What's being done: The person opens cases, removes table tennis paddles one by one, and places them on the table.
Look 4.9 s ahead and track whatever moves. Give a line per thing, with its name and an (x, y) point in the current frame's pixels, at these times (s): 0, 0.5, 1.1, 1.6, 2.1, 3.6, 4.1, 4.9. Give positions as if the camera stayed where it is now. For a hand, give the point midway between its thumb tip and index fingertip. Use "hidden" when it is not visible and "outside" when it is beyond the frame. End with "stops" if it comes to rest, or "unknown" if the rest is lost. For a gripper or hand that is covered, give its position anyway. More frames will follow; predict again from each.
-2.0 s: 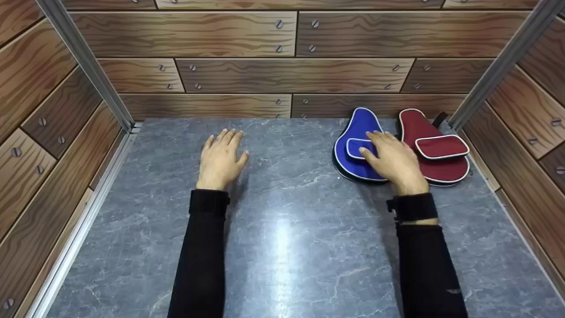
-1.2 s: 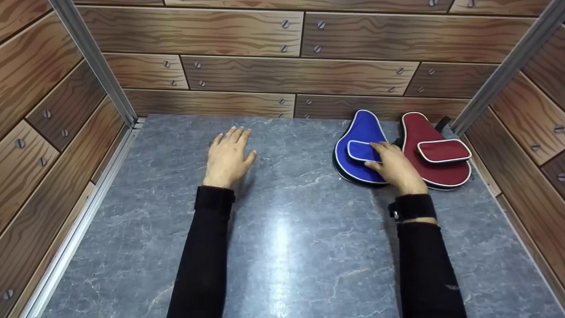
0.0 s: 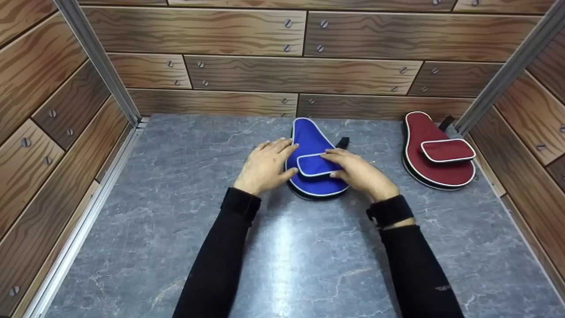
blue paddle case: (313, 162) (309, 166) (310, 166) (310, 166) (307, 171) (306, 177) (303, 175) (287, 164)
left hand: (306, 162) (318, 179) (317, 180) (312, 182) (320, 185) unknown
right hand: (333, 169) (327, 172) (349, 171) (355, 185) (354, 179) (355, 176) (353, 174) (340, 178)

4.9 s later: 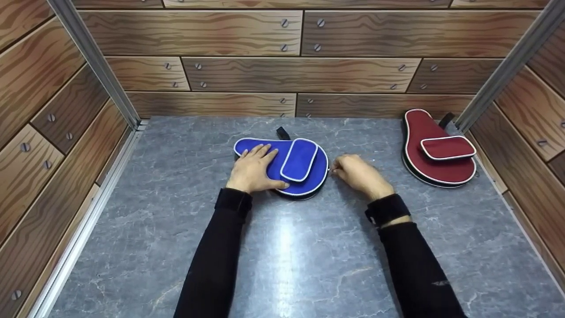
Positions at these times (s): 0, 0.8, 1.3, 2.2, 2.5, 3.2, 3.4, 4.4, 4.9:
blue paddle case: (286, 164) (278, 160) (278, 160) (293, 162) (298, 165) (304, 179) (304, 180) (298, 182) (292, 176)
left hand: (290, 172) (284, 168) (284, 168) (294, 173) (300, 178) (308, 191) (315, 186) (321, 189) (315, 178)
right hand: (339, 177) (327, 185) (323, 191) (346, 175) (353, 172) (358, 171) (359, 172) (348, 174) (341, 176)

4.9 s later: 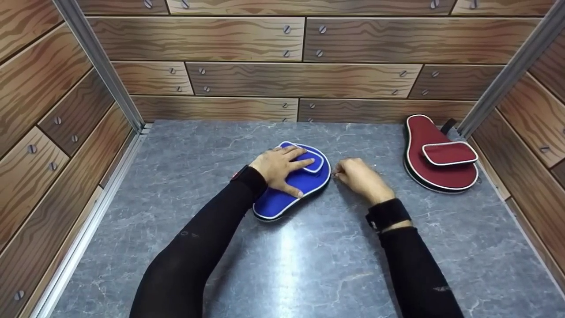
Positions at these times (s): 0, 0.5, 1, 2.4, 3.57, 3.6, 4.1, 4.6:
blue paddle case: (293, 180) (291, 176) (290, 172) (285, 164) (282, 170) stops
left hand: (316, 183) (313, 173) (311, 167) (307, 156) (294, 166) (294, 167) (296, 173) (300, 179)
right hand: (342, 181) (335, 182) (328, 185) (312, 203) (334, 186) (335, 186) (342, 181) (343, 178)

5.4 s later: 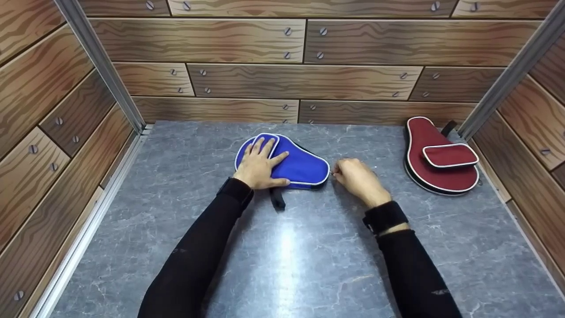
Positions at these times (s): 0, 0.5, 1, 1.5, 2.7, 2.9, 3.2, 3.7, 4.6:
blue paddle case: (280, 163) (278, 160) (279, 158) (279, 159) (280, 160) (281, 163) (285, 167) (291, 179) (295, 201)
right hand: (342, 181) (341, 183) (337, 187) (331, 189) (326, 182) (331, 175) (333, 172) (336, 178) (344, 187)

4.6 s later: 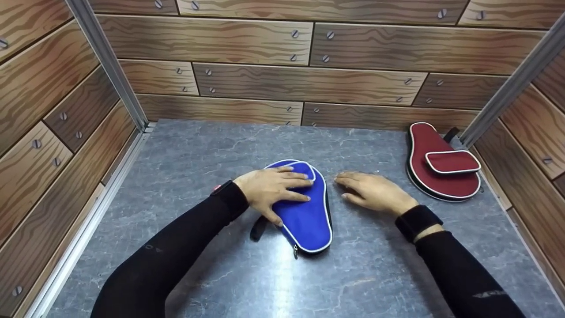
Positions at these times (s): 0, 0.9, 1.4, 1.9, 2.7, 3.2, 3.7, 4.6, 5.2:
blue paddle case: (298, 203) (294, 203) (296, 204) (298, 194) (298, 182) (302, 181) (302, 182) (313, 184) (322, 186)
left hand: (305, 216) (319, 238) (319, 237) (312, 222) (303, 210) (294, 207) (288, 192) (291, 201) (300, 208)
right hand: (346, 191) (348, 190) (348, 191) (342, 195) (342, 196) (350, 193) (357, 192) (375, 192) (385, 195)

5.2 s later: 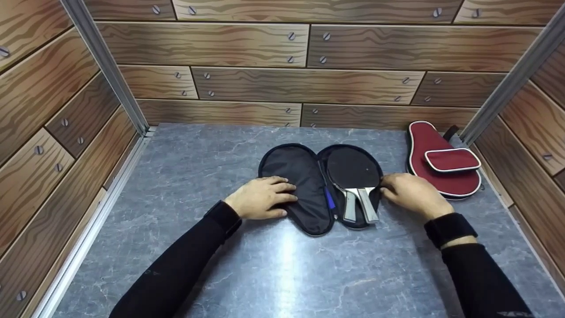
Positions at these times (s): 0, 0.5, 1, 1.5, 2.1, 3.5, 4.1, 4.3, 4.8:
black table tennis paddle: (354, 178) (354, 178) (354, 178) (354, 178) (355, 177) (345, 166) (340, 159) (336, 156) (322, 138)
left hand: (300, 209) (311, 208) (340, 216) (369, 226) (381, 224) (349, 191) (335, 170) (329, 163) (307, 151)

